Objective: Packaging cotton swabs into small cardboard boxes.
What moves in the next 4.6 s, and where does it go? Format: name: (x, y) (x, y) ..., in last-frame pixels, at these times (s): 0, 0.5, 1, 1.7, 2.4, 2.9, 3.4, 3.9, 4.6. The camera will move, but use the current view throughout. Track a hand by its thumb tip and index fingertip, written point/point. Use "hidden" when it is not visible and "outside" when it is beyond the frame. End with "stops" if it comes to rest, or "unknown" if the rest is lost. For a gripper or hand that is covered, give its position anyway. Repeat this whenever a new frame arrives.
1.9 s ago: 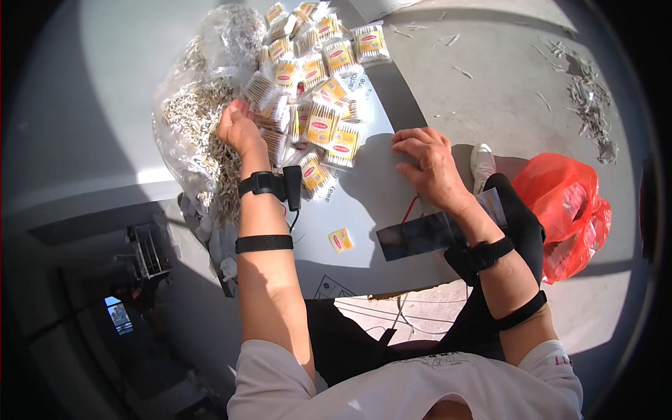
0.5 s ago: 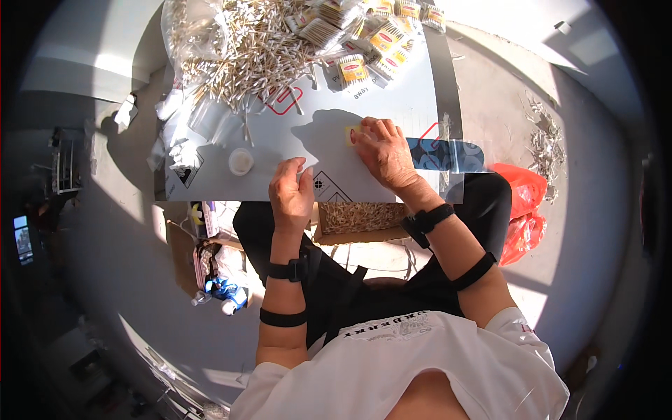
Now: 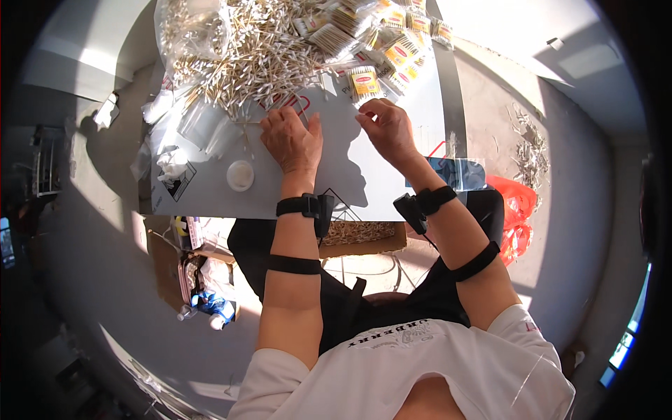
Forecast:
small yellow label card: (382, 134) (394, 117) stops
wooden cotton swab: hidden hidden hidden hidden hidden hidden (315, 82) (341, 93) (363, 235)
left hand: (309, 118)/(293, 115) (321, 166)/(320, 165) (331, 161)/(330, 142) (354, 173)/(334, 128) (348, 161)/(339, 124) (335, 165)/(321, 127) (337, 172)/(321, 132) (335, 172)/(320, 132) (327, 168)/(317, 132)
right hand: (359, 118)/(361, 114) (335, 119)/(344, 116) (355, 132)/(361, 133) (359, 89)/(367, 91) (370, 165)/(373, 177) (379, 202)/(386, 207) (326, 88)/(330, 82) (359, 101)/(365, 101) (384, 226)/(388, 214)

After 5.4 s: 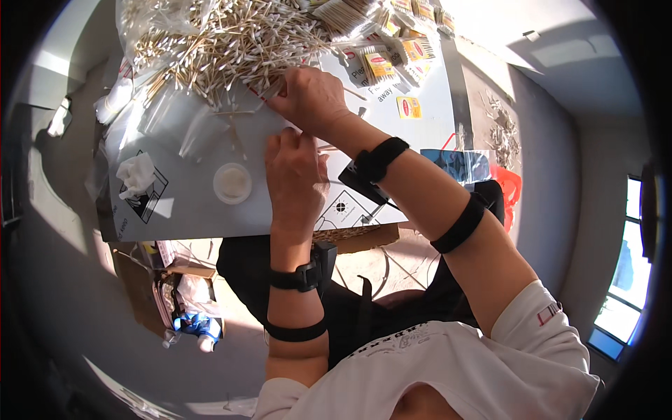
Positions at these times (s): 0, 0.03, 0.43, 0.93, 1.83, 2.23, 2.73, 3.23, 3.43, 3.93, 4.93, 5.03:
small bunch of cotton swabs: hidden hidden hidden (336, 141) (342, 142) (348, 151) (355, 150) (351, 151) (346, 148) (351, 152) stops
wooden cotton swab: (354, 127) (354, 127) (354, 127) (354, 127) (358, 139) (362, 143) hidden hidden hidden hidden hidden hidden
wooden cotton swab: (354, 93) (354, 93) (354, 93) (354, 93) (354, 93) (354, 93) (354, 93) (354, 93) (354, 93) (345, 102) (337, 110) (336, 111)
left hand: (316, 155)/(315, 143) (316, 156)/(315, 145) (318, 156)/(313, 151) (316, 147)/(314, 148) (316, 153)/(317, 149) (319, 155)/(324, 150) (330, 153)/(340, 131) (316, 143)/(301, 113) (329, 140)/(313, 110) (344, 162)/(345, 135) (349, 164)/(339, 128) (341, 162)/(330, 127)
right hand: (272, 103)/(291, 95) (276, 99)/(291, 94) (326, 102)/(335, 108) (401, 227)/(401, 220) (367, 134)/(369, 130) (363, 139)/(366, 140) (366, 177)/(373, 167) (383, 152)/(386, 128) (362, 137)/(358, 115) (353, 109)/(356, 108) (354, 115)/(354, 112) (357, 124)/(356, 119)

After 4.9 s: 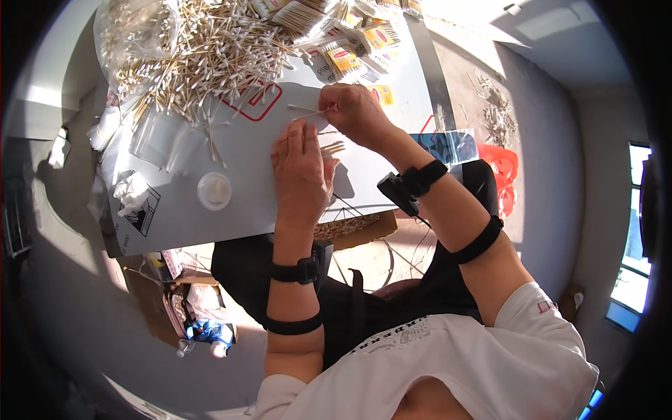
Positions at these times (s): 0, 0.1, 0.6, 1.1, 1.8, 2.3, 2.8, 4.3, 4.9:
small bunch of cotton swabs: (330, 148) (325, 150) (322, 143) (322, 143) (324, 143) (324, 143) (323, 146) (322, 159) (328, 153)
left hand: (329, 160)/(313, 127) (321, 159)/(303, 127) (314, 155)/(298, 114) (310, 167)/(303, 135) unknown
right hand: (328, 112)/(328, 108) (332, 120)/(331, 115) (328, 125)/(321, 116) (343, 152)/(332, 124) (342, 156)/(339, 141) (340, 158)/(339, 140) (339, 160)/(344, 152) (244, 85)/(248, 51) (304, 107)/(305, 101)

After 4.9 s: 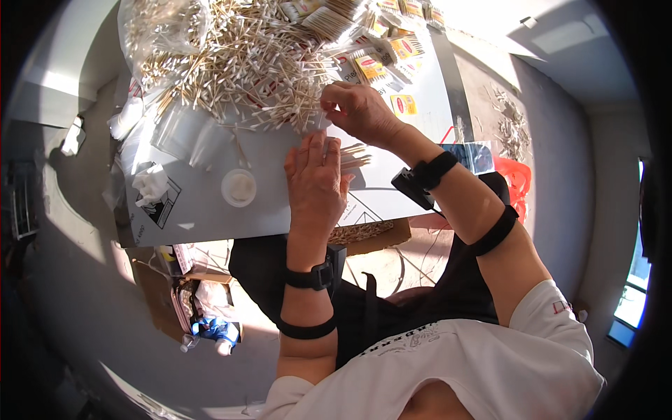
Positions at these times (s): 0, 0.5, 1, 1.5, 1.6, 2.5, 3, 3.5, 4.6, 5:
small bunch of cotton swabs: (352, 157) (343, 147) (343, 147) (343, 147) (343, 147) (347, 157) stops
left hand: (345, 177)/(335, 139) (330, 160)/(300, 126) (340, 158)/(312, 121) (329, 163)/(306, 131) (325, 163)/(309, 136) (319, 151)/(310, 123) (309, 147)/(308, 136) (303, 148)/(306, 142) (297, 148)/(296, 131) (304, 148)/(306, 132)
right hand: (330, 111)/(331, 105) (358, 119)/(359, 106) (350, 126)/(353, 122) (386, 163)/(392, 159) (386, 147)/(389, 142) (364, 135)/(368, 131) (356, 129)/(360, 125) (349, 140)/(354, 136) (328, 131)/(336, 123) (345, 113)/(348, 112)

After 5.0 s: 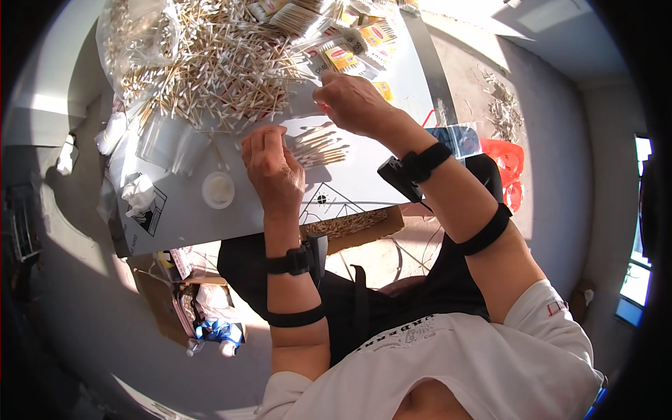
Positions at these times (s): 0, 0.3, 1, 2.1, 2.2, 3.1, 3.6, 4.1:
small bunch of cotton swabs: (318, 148) (330, 145) (333, 149) (332, 146) (330, 150) (340, 145) stops
left hand: (284, 144)/(284, 128) (306, 149)/(305, 125) (345, 165)/(316, 123) (331, 153)/(310, 122) (313, 140)/(297, 112) (345, 165)/(329, 119) (348, 177)/(323, 122) (343, 178)/(320, 125)
right hand: (323, 105)/(326, 104) (342, 116)/(334, 111) (350, 123)/(341, 109) (343, 133)/(341, 129) (353, 125)/(345, 112) (351, 150)/(349, 143) (360, 152)/(362, 149) (359, 159)/(358, 154)

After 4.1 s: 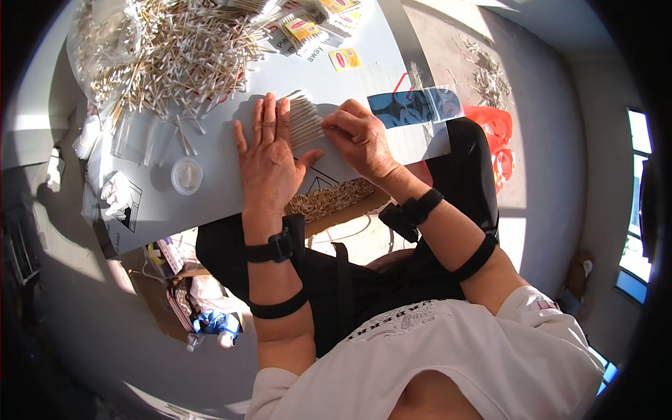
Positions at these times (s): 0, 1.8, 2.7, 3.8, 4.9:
right hand: (329, 131)/(326, 126) (318, 116)/(317, 112) (317, 112)/(313, 103) (318, 100)/(309, 83) (332, 141)/(331, 133)

